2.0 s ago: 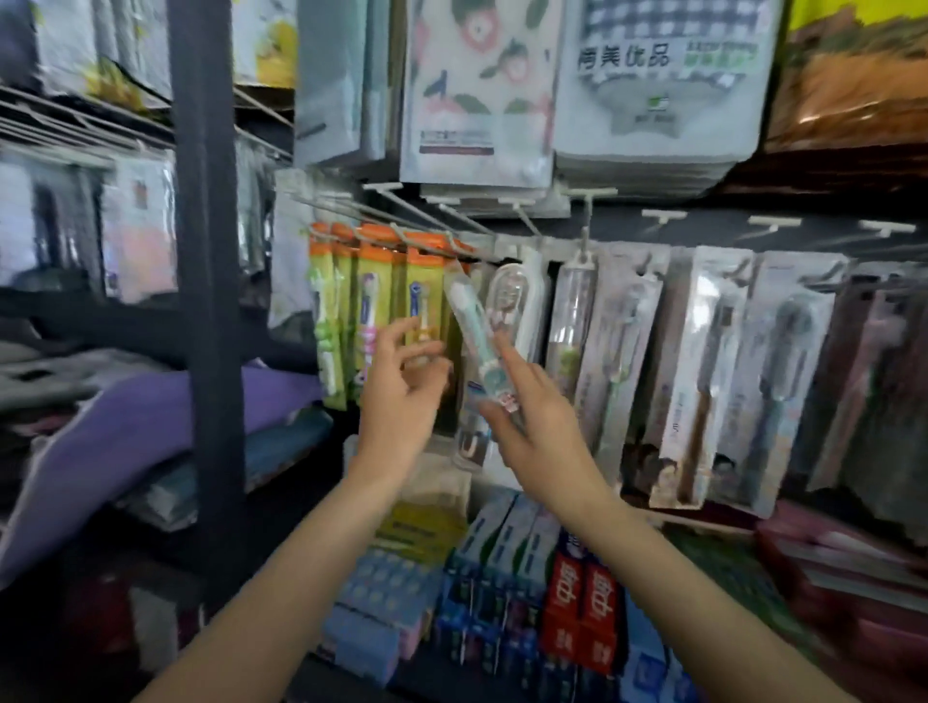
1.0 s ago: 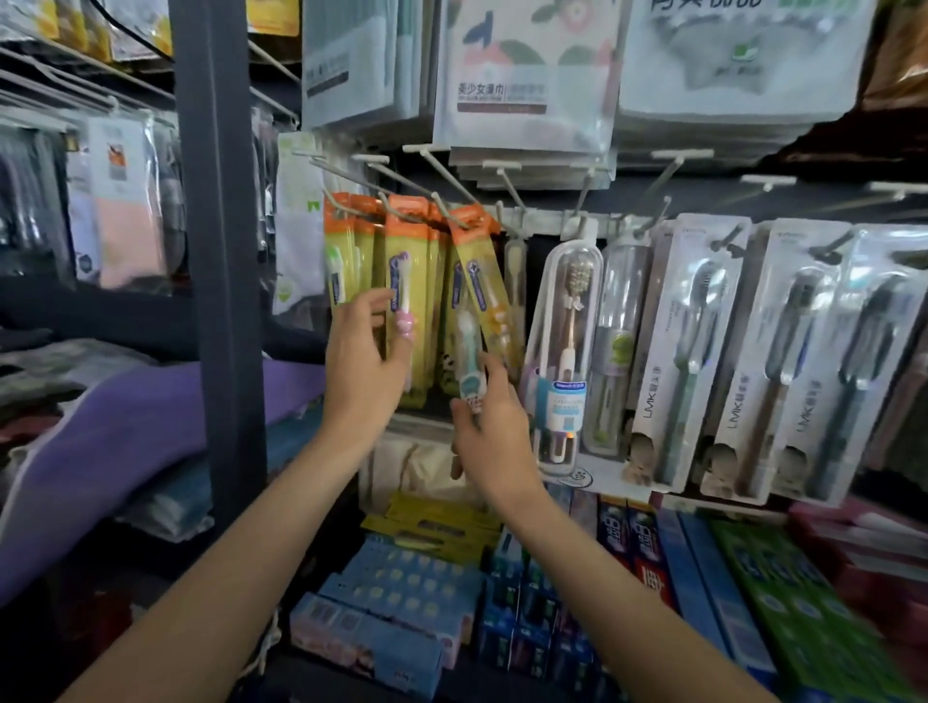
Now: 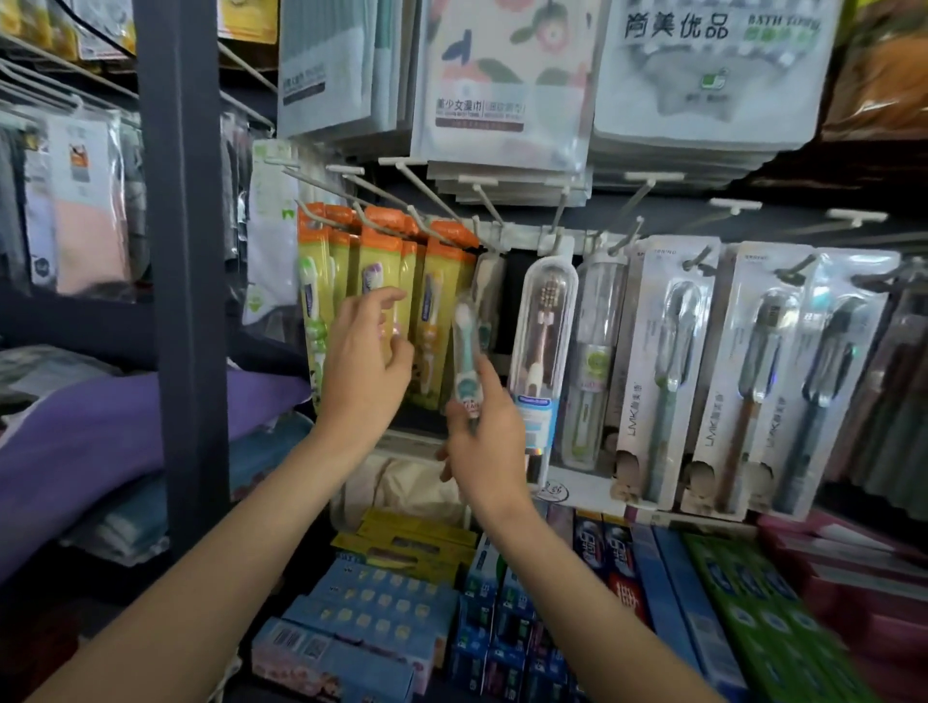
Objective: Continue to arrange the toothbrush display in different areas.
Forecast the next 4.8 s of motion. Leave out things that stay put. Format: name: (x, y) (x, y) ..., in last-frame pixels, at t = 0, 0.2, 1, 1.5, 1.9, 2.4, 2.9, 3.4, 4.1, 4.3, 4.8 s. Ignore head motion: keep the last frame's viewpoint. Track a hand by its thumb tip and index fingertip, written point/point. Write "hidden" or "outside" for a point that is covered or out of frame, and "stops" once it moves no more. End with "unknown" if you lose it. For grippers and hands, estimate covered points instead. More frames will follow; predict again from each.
small mint toothbrush in clear case: (465, 362) (493, 318) (482, 309) (487, 362) stops
blue toothbrush in white LMK pack: (824, 386) (824, 386) (824, 386) (824, 386) (824, 386) (824, 386) (823, 376) (827, 383) (884, 384) (898, 389) (927, 405)
brown toothbrush in white LMK pack: (750, 380) (750, 380) (750, 380) (750, 380) (750, 380) (750, 380) (750, 380) (762, 369) (761, 369) (767, 373) (776, 380)
left hand: (400, 329)/(404, 290) (396, 323)/(404, 278) (446, 298)/(457, 227) (412, 358)/(426, 301) (557, 355)/(576, 315) (752, 395)/(776, 345) (798, 418)/(769, 351) (756, 431)/(720, 342) (736, 427)/(712, 342) (743, 429)/(718, 344) (744, 431)/(720, 340)
right hand: (447, 397)/(474, 341) (463, 360)/(504, 303) (464, 353)/(498, 299) (499, 421)/(494, 357) (735, 420)/(749, 387) (796, 441)/(843, 396) (750, 486)/(775, 470) (789, 448)/(815, 398) (889, 450)/(917, 380) (907, 449)/(924, 381) outside

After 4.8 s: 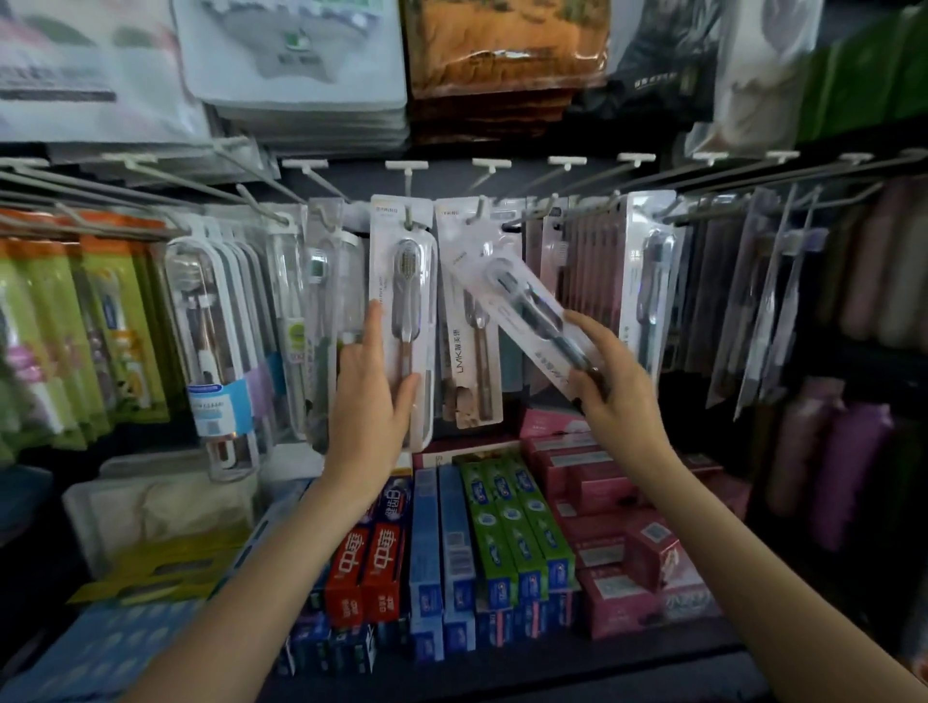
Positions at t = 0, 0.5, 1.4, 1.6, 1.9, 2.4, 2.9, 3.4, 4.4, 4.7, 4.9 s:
blue toothbrush in white LMK pack: (534, 316) (667, 320) (654, 307) stops
brown toothbrush in white LMK pack: (403, 322) (410, 320) (402, 320) (391, 310) (397, 310) (397, 309) (403, 300) stops
rose-brown toothbrush in white LMK pack: (470, 326) (470, 326) (470, 326) (477, 303) (508, 294) (458, 306) (472, 329) (432, 308) (453, 326) (479, 325) (515, 330)
left hand: (420, 369)/(372, 294) (432, 367)/(382, 299) (413, 372)/(371, 296) (398, 371)/(356, 293) (410, 369)/(375, 295) (412, 370)/(377, 295) (430, 361)/(414, 327) (395, 335)/(393, 322) (435, 360)/(434, 354) (475, 364)/(466, 340) (484, 340)/(474, 309)
right hand: (579, 370)/(565, 310) (676, 363)/(689, 312) (468, 379)/(512, 331) (475, 365)/(500, 333) (536, 355)/(546, 355) (462, 372)/(496, 333) (461, 385)/(477, 348) (456, 356)/(490, 333) (510, 334)/(524, 308) (466, 321)/(481, 278) (500, 323)/(496, 265)

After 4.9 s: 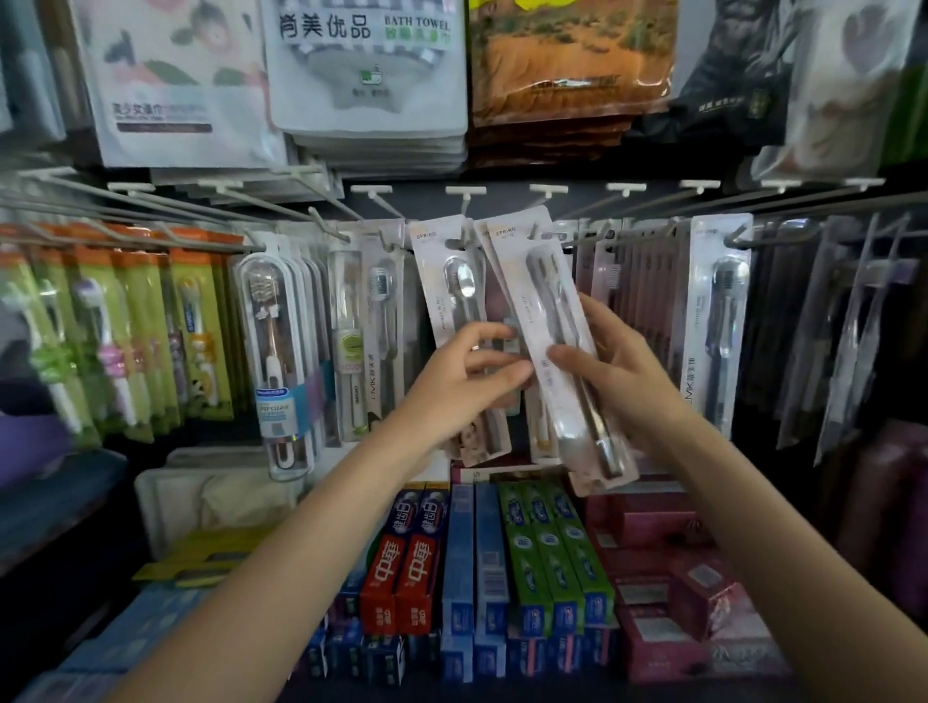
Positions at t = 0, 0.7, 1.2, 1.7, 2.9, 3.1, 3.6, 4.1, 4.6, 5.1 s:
rose-brown toothbrush in white LMK pack: (566, 355) (567, 362) (531, 344) (590, 323) (610, 367) hidden hidden hidden hidden hidden
blue-grey toothbrush in white LMK pack: hidden hidden (501, 339) (503, 377) (584, 330) (563, 322) stops
clear toothbrush case with green label: (539, 413) (539, 413) (539, 413) (539, 413) (539, 413) (539, 413) (516, 340) (523, 318) (305, 338) (316, 349)
left hand: (532, 362)/(523, 330) (543, 319)/(542, 299) (509, 315)/(513, 321) (477, 362)/(480, 333) (553, 320)/(548, 277) (477, 328)/(487, 296) (411, 413)/(454, 354) (427, 410)/(455, 352) (286, 409)/(291, 342) (275, 419)/(284, 346)
right hand: (548, 345)/(547, 288) (547, 340)/(527, 310) (527, 354)/(524, 302) (598, 344)/(577, 303) (621, 337)/(609, 309) (527, 362)/(530, 340) (506, 379)/(542, 359) (513, 367)/(537, 344) (351, 385)/(362, 280) (315, 367)/(358, 279)

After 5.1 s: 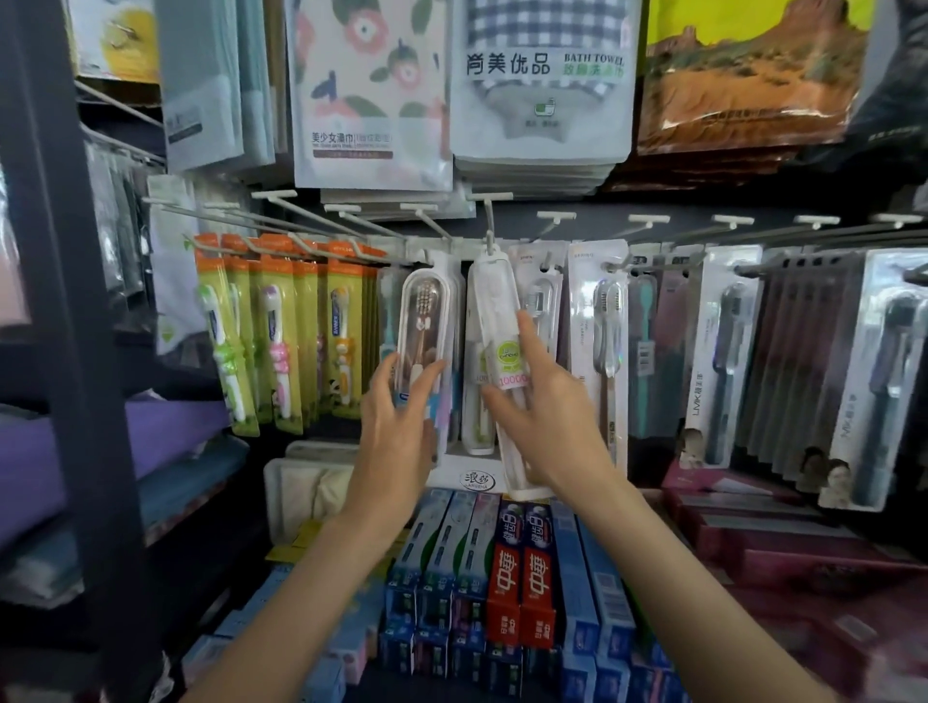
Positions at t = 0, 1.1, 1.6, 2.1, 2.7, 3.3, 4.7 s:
clear toothbrush case with green label: (506, 362) (487, 352) stops
teal toothbrush in slim barcode case: (644, 352) (644, 352) (648, 350) (692, 365) (690, 365) (706, 342) (375, 346)
left hand: (421, 422)/(438, 354) (591, 390)/(567, 359) (577, 393)/(565, 392) (583, 393)/(574, 386) (585, 393)/(575, 379) (591, 399)/(582, 399) (379, 299)/(353, 250)
right hand: (478, 377)/(522, 296) (601, 431)/(592, 436) (626, 378)/(643, 341) (660, 395)/(670, 351) (660, 393)/(679, 345) (717, 384)/(715, 327) (403, 335)/(430, 246)

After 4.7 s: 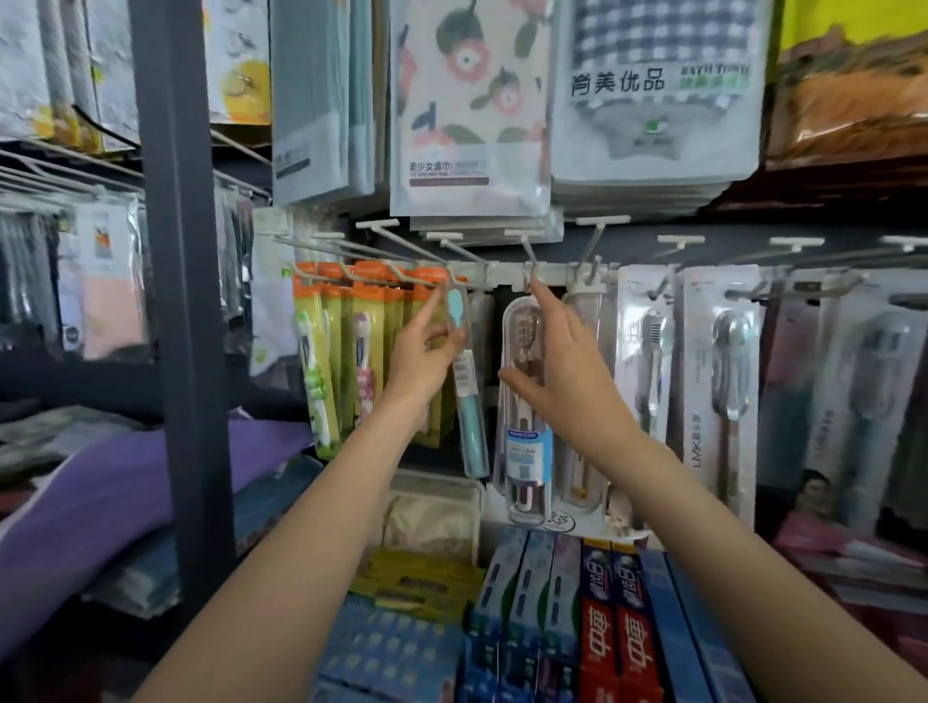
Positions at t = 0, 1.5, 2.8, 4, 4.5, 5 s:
brown toothbrush in white LMK pack: (722, 399) (732, 397) (715, 382) (724, 395) (727, 392) (781, 392)
blue-grey toothbrush in white LMK pack: (922, 399) (922, 399) (922, 399) outside outside (927, 412)
teal toothbrush in slim barcode case: (465, 377) (564, 383) stops
left hand: (467, 327)/(442, 278) (701, 423)/(703, 370) (706, 433)/(663, 349) (716, 437)/(668, 358) (716, 437)/(668, 361) (849, 453)/(814, 434)
right hand: (495, 367)/(528, 274) (709, 509)/(741, 477) (711, 476)/(738, 425) outside outside (829, 510)/(841, 491)

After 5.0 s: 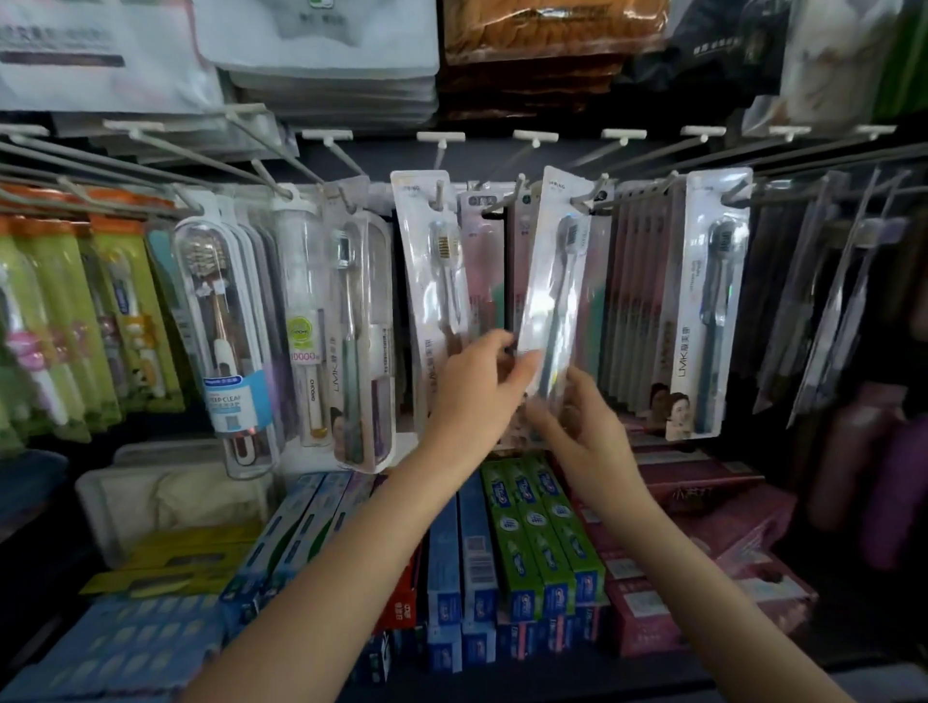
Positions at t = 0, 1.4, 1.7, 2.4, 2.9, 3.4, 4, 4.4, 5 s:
blue-grey toothbrush in white LMK pack: (548, 302) (528, 296) (549, 299) (557, 290) (531, 275) (537, 289) (543, 304) (569, 295) (555, 297)
pink and green toothbrush pack: (592, 304) (592, 304) (592, 304) (593, 282) (563, 289) (581, 294) (587, 289) (587, 289) hidden
left hand: (535, 349)/(521, 336) (495, 341)/(482, 346) (521, 388)/(510, 360) (551, 340)/(511, 296) (496, 333)/(494, 313) (506, 343)/(505, 317) (492, 382)/(502, 331) (416, 347)/(388, 298) (412, 368)/(399, 324)
right hand: (522, 402)/(533, 384) (568, 403)/(573, 390) (556, 415)/(560, 382) (573, 346)/(588, 323) (524, 379)/(546, 342) (579, 395)/(582, 384) (547, 360)/(561, 339) (556, 331)/(580, 305) (488, 371)/(490, 309)

